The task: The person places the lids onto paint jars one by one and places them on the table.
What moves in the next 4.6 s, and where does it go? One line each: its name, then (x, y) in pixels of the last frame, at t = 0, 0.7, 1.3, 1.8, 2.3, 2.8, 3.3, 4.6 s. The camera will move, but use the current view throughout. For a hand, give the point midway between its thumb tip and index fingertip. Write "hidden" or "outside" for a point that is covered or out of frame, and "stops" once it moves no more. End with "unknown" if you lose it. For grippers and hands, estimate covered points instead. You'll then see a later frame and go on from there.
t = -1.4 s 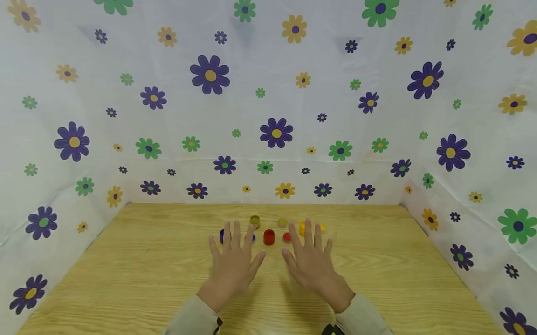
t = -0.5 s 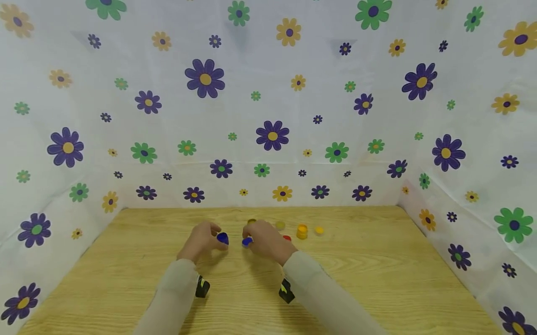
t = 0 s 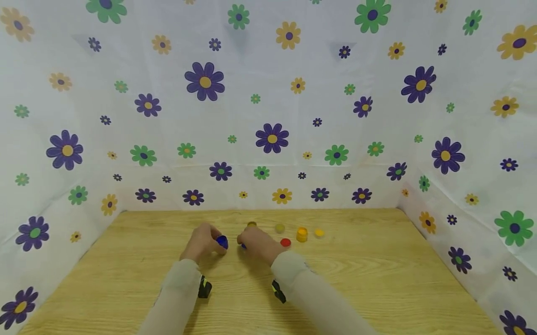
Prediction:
blue paint jar: (222, 243) (224, 243) (229, 246) (245, 257) (257, 269) (260, 271) stops
blue jar lid: (243, 246) (246, 246) (249, 245) (267, 249) (271, 259) (272, 261) (269, 264) (268, 268)
left hand: (218, 239) (221, 240) (227, 245) (242, 255) (254, 268) (258, 268) stops
right hand: (235, 241) (236, 242) (237, 243) (253, 247) (258, 257) (260, 259) (258, 261) (256, 266)

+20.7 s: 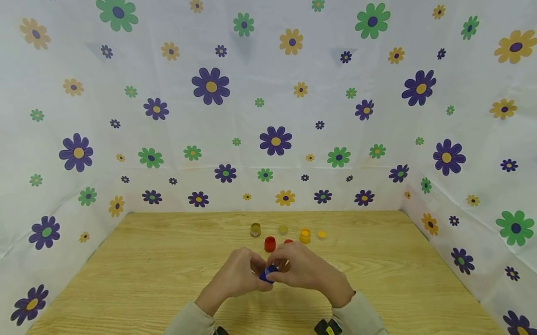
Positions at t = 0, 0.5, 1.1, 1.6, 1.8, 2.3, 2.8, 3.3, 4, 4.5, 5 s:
blue paint jar: (265, 276) (265, 275) (265, 275) (263, 276) (263, 275) (263, 271) (243, 244) (238, 243) stops
blue jar lid: (271, 270) (271, 271) (271, 270) (270, 270) (270, 270) (266, 267) (244, 240) (237, 237) stops
left hand: (265, 275) (264, 274) (264, 273) (264, 273) (263, 273) (260, 270) (239, 244) (233, 241) (243, 230) (261, 241) (263, 242)
right hand: (259, 268) (260, 269) (260, 269) (258, 268) (258, 268) (260, 259) (275, 245) stops

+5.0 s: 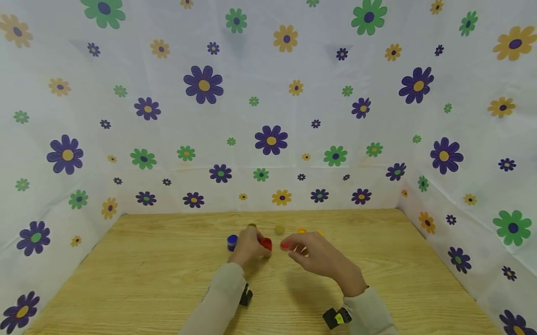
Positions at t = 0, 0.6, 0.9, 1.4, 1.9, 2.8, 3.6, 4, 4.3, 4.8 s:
red paint jar: (266, 245) (254, 252) (248, 258) (249, 261) (255, 263) (261, 267) (263, 270) stops
red jar lid: (285, 247) (285, 247) (281, 245) (284, 254) (291, 255) (279, 257) (269, 264) (269, 265) stops
left hand: (260, 243) (250, 251) (245, 257) (246, 259) (252, 262) (259, 265) (261, 268) (262, 268) stops
right hand: (275, 246) (268, 238) (270, 241) (273, 251) (275, 255) (267, 256) (257, 262) stops

